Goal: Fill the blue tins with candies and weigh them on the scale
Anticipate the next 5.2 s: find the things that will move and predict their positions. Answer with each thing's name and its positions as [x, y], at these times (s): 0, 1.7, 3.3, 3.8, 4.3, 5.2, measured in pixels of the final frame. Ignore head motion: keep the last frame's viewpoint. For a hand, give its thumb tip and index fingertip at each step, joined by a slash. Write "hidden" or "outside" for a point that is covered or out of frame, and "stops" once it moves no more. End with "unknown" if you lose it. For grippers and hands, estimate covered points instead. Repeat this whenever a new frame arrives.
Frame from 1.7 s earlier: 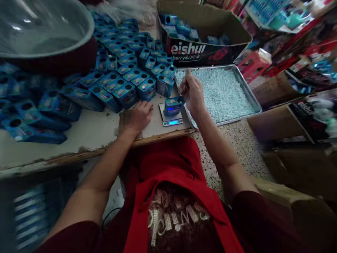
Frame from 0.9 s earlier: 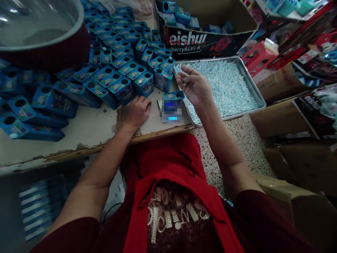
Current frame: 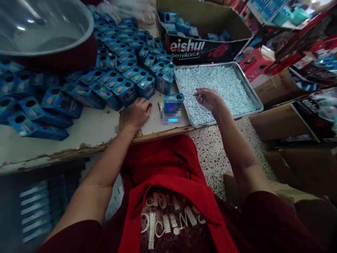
blue candy tin: [173, 103] outside hidden hidden outside outside
left hand: [149, 106]/[151, 108] outside [66, 143]/[50, 130] [129, 120]/[128, 115] [147, 111]/[145, 108] [136, 118]/[135, 110]
right hand: [195, 94]/[196, 90] [176, 76]/[180, 86] [176, 104]/[176, 103] [196, 100]/[196, 94] [198, 102]/[197, 101] [176, 96]/[171, 98]

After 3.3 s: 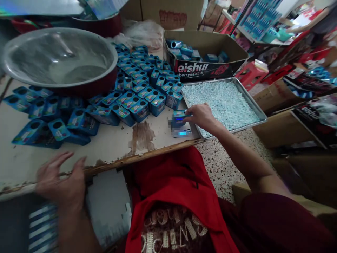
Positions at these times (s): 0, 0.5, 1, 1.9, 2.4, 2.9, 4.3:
left hand: [86, 159]/[74, 148] [145, 135]/[144, 131] [160, 126]/[158, 123] [149, 133]/[148, 125] [149, 132]/[147, 125] [160, 133]/[162, 124] [166, 124]/[166, 113]
right hand: [185, 118]/[186, 116] [204, 113]/[203, 107] [205, 115]/[204, 114] [187, 112]/[181, 113] [203, 104]/[202, 102] [209, 114]/[205, 112] [192, 101]/[190, 98]

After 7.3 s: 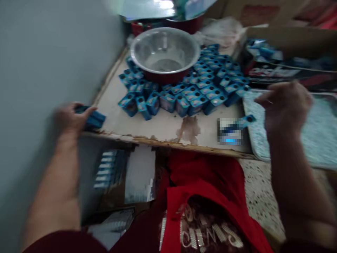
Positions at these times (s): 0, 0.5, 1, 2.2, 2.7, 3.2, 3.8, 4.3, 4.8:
right hand: [278, 86]/[265, 95] [261, 129]/[271, 119] [266, 125]/[274, 124] [243, 123]/[243, 120] [258, 128]/[252, 117] [264, 131]/[267, 128] [253, 121]/[249, 120] [252, 117]/[252, 115] [266, 140]/[262, 134]

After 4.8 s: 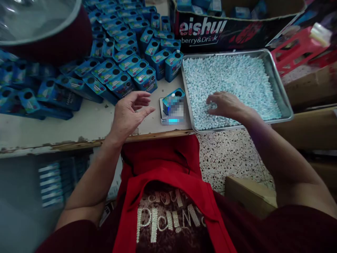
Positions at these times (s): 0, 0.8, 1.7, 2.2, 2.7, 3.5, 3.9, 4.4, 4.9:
left hand: [154, 110]/[149, 97] [148, 111]/[142, 102] [153, 110]/[148, 101] [152, 111]/[146, 103] [143, 111]/[137, 103] [149, 130]/[151, 130] [148, 127]/[148, 128] [192, 105]/[199, 97] [177, 96]/[176, 93]
right hand: [209, 111]/[207, 106] [179, 96]/[178, 94] [208, 106]/[205, 105] [188, 91]/[194, 86] [172, 98]/[169, 90] [188, 123]/[186, 126] [186, 125]/[185, 126] [217, 91]/[213, 85] [205, 109]/[205, 103]

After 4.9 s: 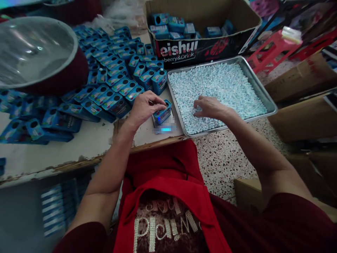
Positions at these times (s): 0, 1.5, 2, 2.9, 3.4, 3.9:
blue candy tin: [162, 112] [163, 111] [163, 111] [165, 112] [42, 136] outside
left hand: [165, 107]/[165, 104] [136, 124]/[134, 121] [144, 119]/[141, 117] [171, 105]/[169, 97] [49, 140]/[37, 124] outside
right hand: [195, 115]/[194, 109] [164, 104]/[166, 100] [192, 114]/[189, 112] [186, 108]/[191, 108] unknown

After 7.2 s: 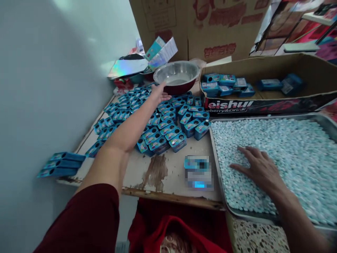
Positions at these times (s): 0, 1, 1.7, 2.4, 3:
blue candy tin: [196, 167] [196, 167] [195, 165] [242, 160] [246, 160]
handful of pale candies: hidden hidden hidden [277, 150] [288, 156]
right hand: [235, 159]/[240, 149] [242, 168]/[246, 165] [245, 182]/[235, 167] [283, 130]/[265, 139] [311, 129]/[293, 143]

